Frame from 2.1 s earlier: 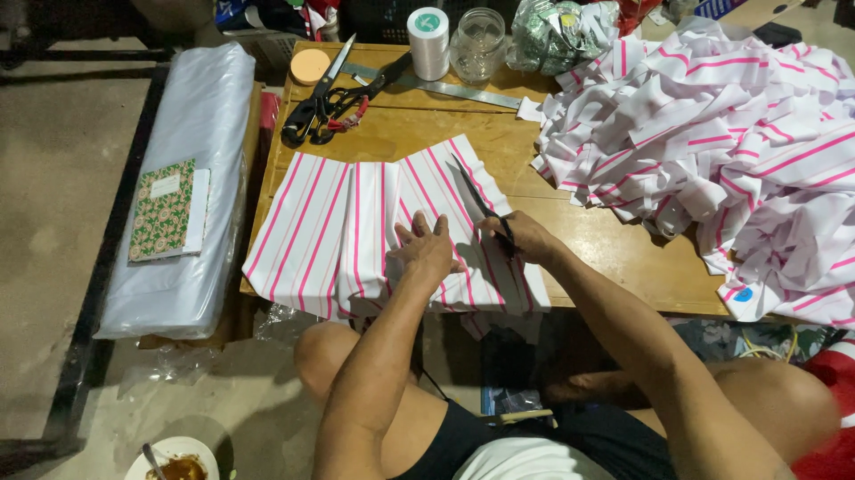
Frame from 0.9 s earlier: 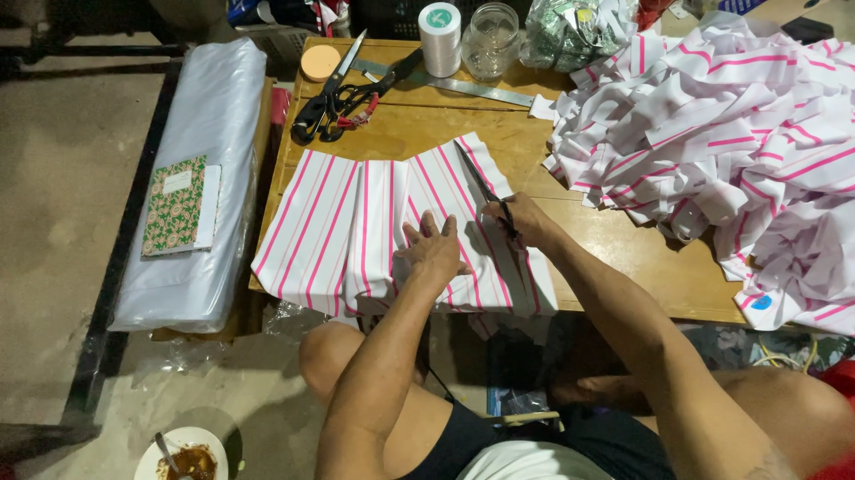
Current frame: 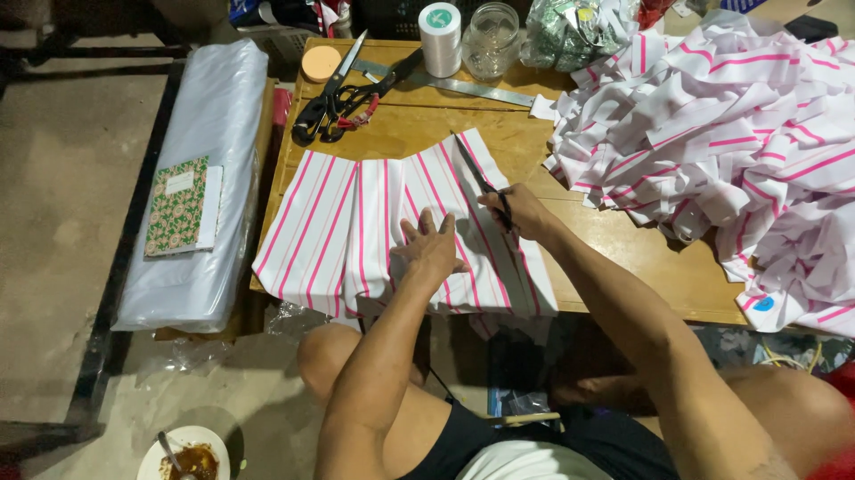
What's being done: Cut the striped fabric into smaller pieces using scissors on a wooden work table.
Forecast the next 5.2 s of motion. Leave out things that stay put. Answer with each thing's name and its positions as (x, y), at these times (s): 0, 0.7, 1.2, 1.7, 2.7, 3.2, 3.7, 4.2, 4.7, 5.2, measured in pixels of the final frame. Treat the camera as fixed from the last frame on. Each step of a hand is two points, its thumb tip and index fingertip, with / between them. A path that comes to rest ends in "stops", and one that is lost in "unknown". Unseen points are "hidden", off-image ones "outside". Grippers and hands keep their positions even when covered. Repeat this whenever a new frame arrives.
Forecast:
black tailor's scissors: (490, 191) (572, 231) (562, 234) (557, 231) (565, 240) stops
pink-striped white fabric piece: (399, 232) (391, 229) (372, 235) (361, 230) (388, 218) (402, 211) (395, 214) (386, 211) stops
left hand: (465, 268)/(448, 217) (446, 222)/(443, 196) (454, 264)/(443, 215) (430, 247)/(428, 215) (470, 290)/(487, 233) (436, 235)/(403, 208) (413, 231)/(379, 189) (439, 174)/(424, 161) (414, 140)/(392, 120) (432, 121)/(409, 97)
right hand: (479, 198)/(492, 212) (563, 254)/(585, 268) (577, 276)/(585, 263) (554, 269)/(556, 261) (684, 138)/(710, 102) (509, 302)/(505, 269) (506, 318)/(496, 276) (500, 320)/(491, 274) (501, 326)/(489, 279) (496, 330)/(491, 273)

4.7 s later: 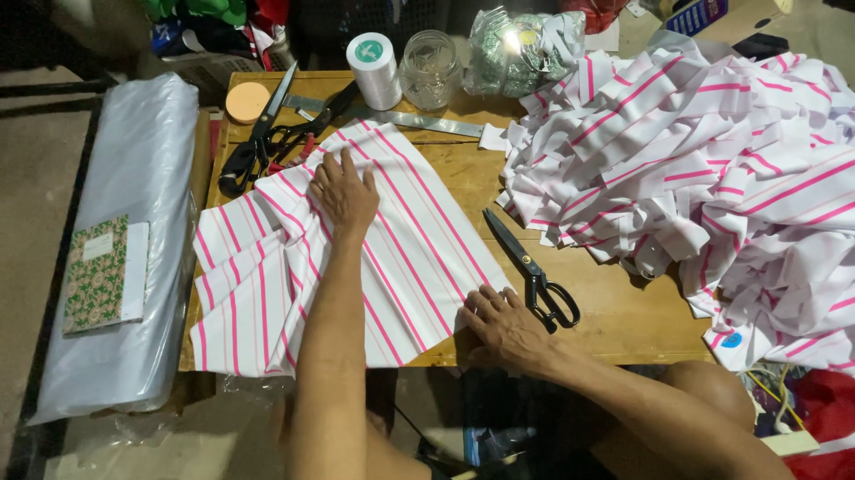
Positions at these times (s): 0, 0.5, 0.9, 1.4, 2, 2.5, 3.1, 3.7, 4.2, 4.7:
black tailor's scissors: (532, 271) (532, 271) (532, 271) (511, 248) (519, 251) (547, 313) (541, 364) (532, 340) (531, 338) (521, 326)
pink-striped white fabric piece: (342, 251) (348, 246) (342, 241) (330, 234) (338, 241) (339, 243) (345, 241) stops
left hand: (369, 170)/(344, 151) (386, 149)/(361, 124) (420, 201)/(406, 168) (435, 319)/(431, 279) (451, 315)/(435, 261) (453, 317)/(439, 263) (458, 317)/(440, 253) stops
right hand: (474, 361)/(458, 311) (469, 363)/(460, 305) (464, 344)/(469, 294) (517, 298)/(519, 275) (525, 293)/(541, 273) (557, 343)/(549, 344) (538, 386)/(564, 397) (522, 354)/(540, 372) (525, 362)/(546, 378) (511, 344)/(530, 358)

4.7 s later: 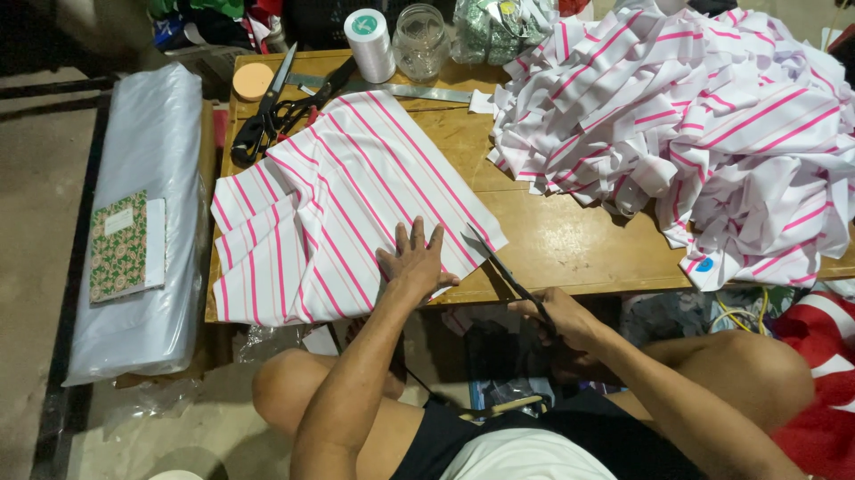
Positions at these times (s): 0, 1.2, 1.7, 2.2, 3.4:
black tailor's scissors: (516, 285) (501, 268) (495, 258) (487, 248) (469, 228)
right hand: (507, 304)/(526, 318) (491, 285)/(509, 298) (482, 272)/(499, 285) (475, 264)/(491, 277) (454, 238)/(474, 252)

